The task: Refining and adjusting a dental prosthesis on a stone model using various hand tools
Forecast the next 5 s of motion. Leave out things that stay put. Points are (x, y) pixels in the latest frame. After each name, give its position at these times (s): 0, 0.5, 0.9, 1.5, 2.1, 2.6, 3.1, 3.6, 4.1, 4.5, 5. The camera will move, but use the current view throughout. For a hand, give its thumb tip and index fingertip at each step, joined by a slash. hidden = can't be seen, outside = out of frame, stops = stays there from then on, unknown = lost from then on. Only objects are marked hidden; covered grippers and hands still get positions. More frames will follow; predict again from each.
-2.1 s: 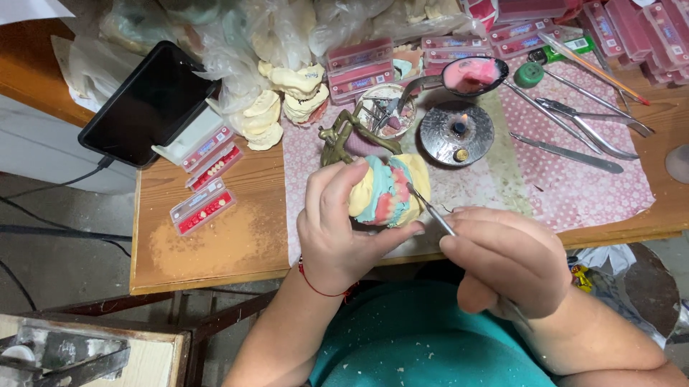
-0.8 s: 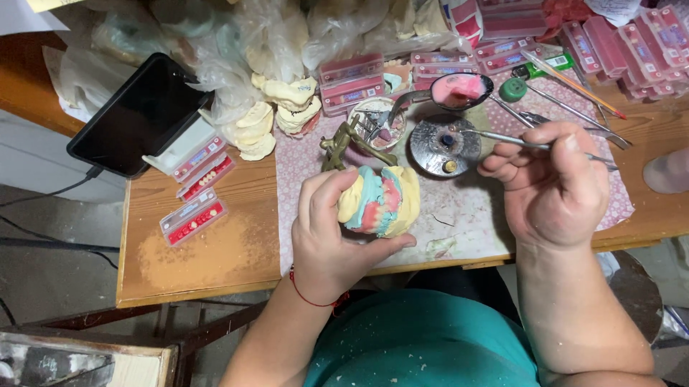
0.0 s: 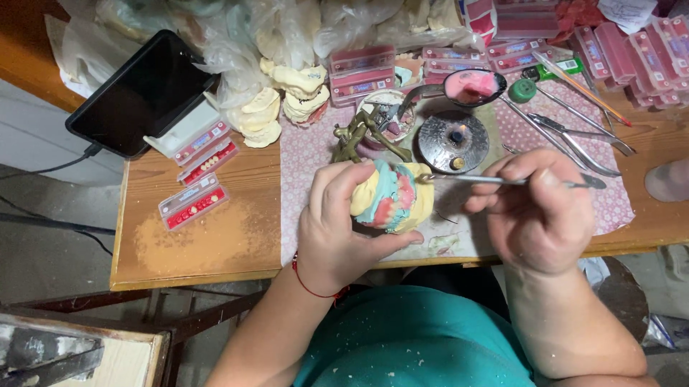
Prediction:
metal wax spatula: (515, 181) (484, 188) (482, 192) (490, 235) (484, 247) (491, 247) (490, 249) (489, 251) (556, 134) (583, 140) (519, 176)
right hand: (538, 177)/(512, 175) (508, 190)/(487, 184) (508, 194)/(484, 187) (509, 250)/(482, 232) (501, 267)/(470, 247) (507, 260)/(476, 247) (506, 260)/(475, 249) (503, 264)/(475, 250) (564, 128)/(549, 124) (604, 157)/(574, 134) (523, 178)/(514, 171)

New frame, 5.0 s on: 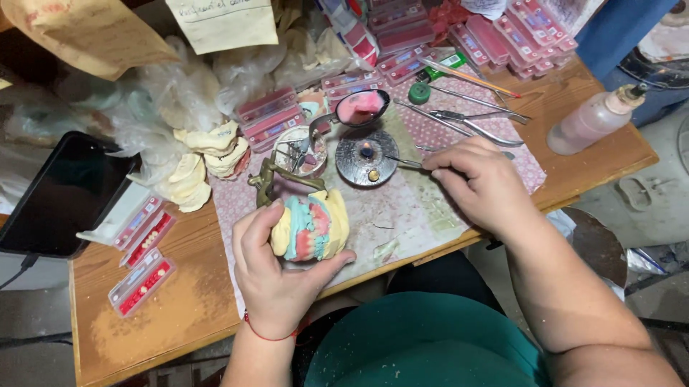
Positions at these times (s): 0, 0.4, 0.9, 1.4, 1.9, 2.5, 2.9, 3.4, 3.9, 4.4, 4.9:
metal wax spatula: (433, 168) (444, 178) stops
long flat metal carver: (436, 118) (436, 118) (457, 124) (366, 139) (355, 150) (356, 146) (358, 145) (375, 158) (403, 151) (450, 44) (432, 51)
left hand: (351, 254)/(276, 210) (351, 253)/(276, 209) (349, 249)/(285, 205) (349, 249)/(292, 208) stops
right hand: (433, 170)/(425, 166) (465, 130)/(464, 123) (455, 139)/(449, 136) (358, 200)/(354, 192) (352, 204)/(350, 199) (349, 201)/(348, 192) (346, 193)/(347, 188) (349, 195)/(355, 190) (366, 174)/(368, 168) (399, 72)/(412, 61) (399, 69)/(413, 63)

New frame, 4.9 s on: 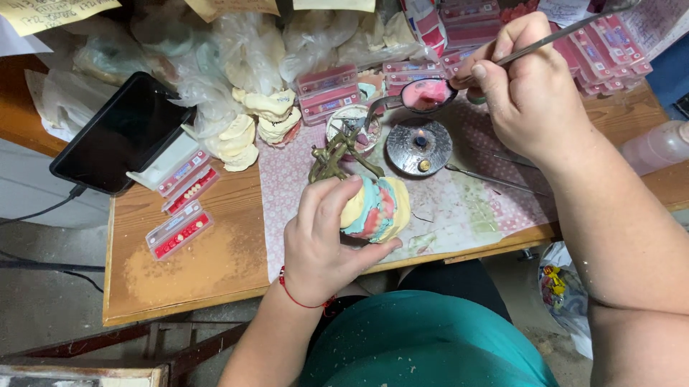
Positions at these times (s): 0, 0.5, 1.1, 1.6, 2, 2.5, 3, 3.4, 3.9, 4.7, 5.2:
dental models on brass articulator: (365, 195) (360, 194) (380, 217) (378, 226) (364, 252) (332, 215) (338, 212) (331, 242) (336, 240) stops
long flat metal carver: (538, 45) (519, 111) (503, 132) stops
translucent plastic torch bottle: (657, 148) (657, 148) (657, 148) (657, 148) (657, 148) (657, 148) (657, 148) (657, 148) (657, 148) (673, 156) (416, 232)
left hand: (399, 240)/(353, 184) (393, 241)/(343, 183) (388, 263)/(363, 208) (393, 287)/(364, 214) (333, 234)/(350, 204) (320, 184)/(262, 127) (335, 188)/(277, 133) (351, 218)/(349, 148) (356, 228)/(370, 173) (364, 224)/(364, 162) (371, 218)/(362, 169)
right hand: (483, 62)/(502, 58) (516, 122)/(536, 115) (488, 160)/(489, 154) (390, 289)/(398, 211) (392, 298)/(378, 220) (388, 292)/(376, 220) (377, 303)/(377, 233) (372, 288)/(368, 268) (385, 242)/(384, 239) (618, 159)/outside (406, 250)/(424, 193)

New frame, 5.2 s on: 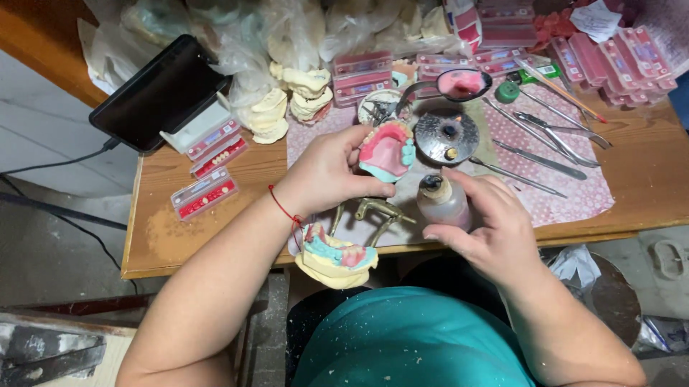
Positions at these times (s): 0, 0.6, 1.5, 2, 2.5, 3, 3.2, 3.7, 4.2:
dental models on brass articulator: (364, 210) (365, 213) (369, 210) (366, 214) (373, 215) stops
steel scalpel: (541, 160) (541, 160) (541, 160) (522, 154) (480, 172) (426, 194) stops
translucent plastic torch bottle: (444, 204) (445, 201) outside (635, 170) stops
right hand: (426, 228)/(449, 174) (427, 219)/(448, 171) (661, 168)/outside (543, 168)/(533, 151) (499, 198)/(494, 173) (434, 197)/(442, 195) (433, 194)/(442, 193) stops

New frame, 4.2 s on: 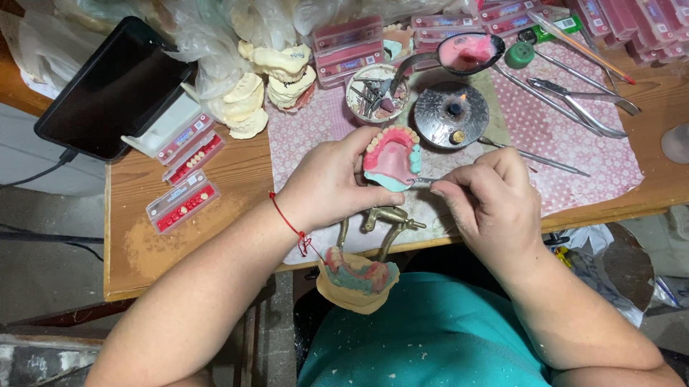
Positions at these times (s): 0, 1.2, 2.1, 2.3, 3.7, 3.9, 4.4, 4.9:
dental models on brass articulator: (377, 219) (385, 218) (390, 211) (389, 211) (353, 204) (364, 203) (351, 195) (351, 195)
steel scalpel: (428, 182) (426, 181) (420, 166) (419, 163) (525, 182) (531, 182) stops
left hand: (400, 201)/(391, 142) (399, 196)/(377, 139) (393, 188)/(365, 140) (391, 186)/(364, 139) (380, 193)/(386, 121) (383, 191)/(386, 131) (350, 167)/(354, 128) (314, 267)/(271, 216)
right hand: (437, 184)/(450, 180) (438, 182)/(453, 184) (431, 167)/(445, 171) (430, 164)/(445, 167) (467, 198)/(467, 187) (422, 214)/(427, 191) (520, 189)/(519, 195) (669, 248)/(671, 249)

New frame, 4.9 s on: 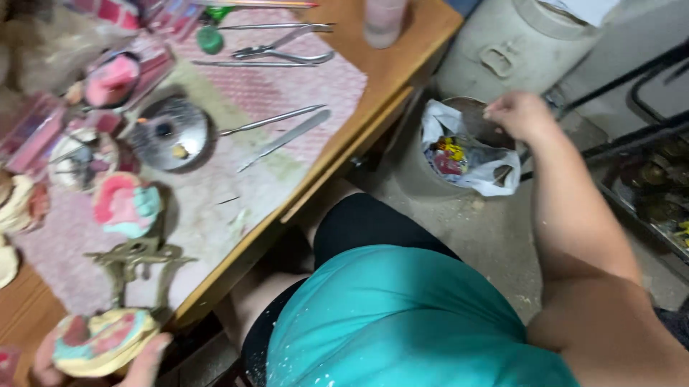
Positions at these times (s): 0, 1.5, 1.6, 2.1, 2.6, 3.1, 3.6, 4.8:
wooden drawer of pens and wire: (199, 306) (161, 362) (168, 377) outside stops
red and black cutting pliers: hidden (367, 203) (367, 203) (367, 203) (359, 211) (299, 304) outside outside
left hand: (165, 335)/(70, 324) (210, 354)/(189, 341) (227, 376)/(210, 365) outside outside outside outside outside
right hand: (486, 116)/(488, 116) (464, 253)/(464, 247) (432, 211)/(455, 197) (402, 164)/(403, 166) (409, 195)/(406, 171) unknown

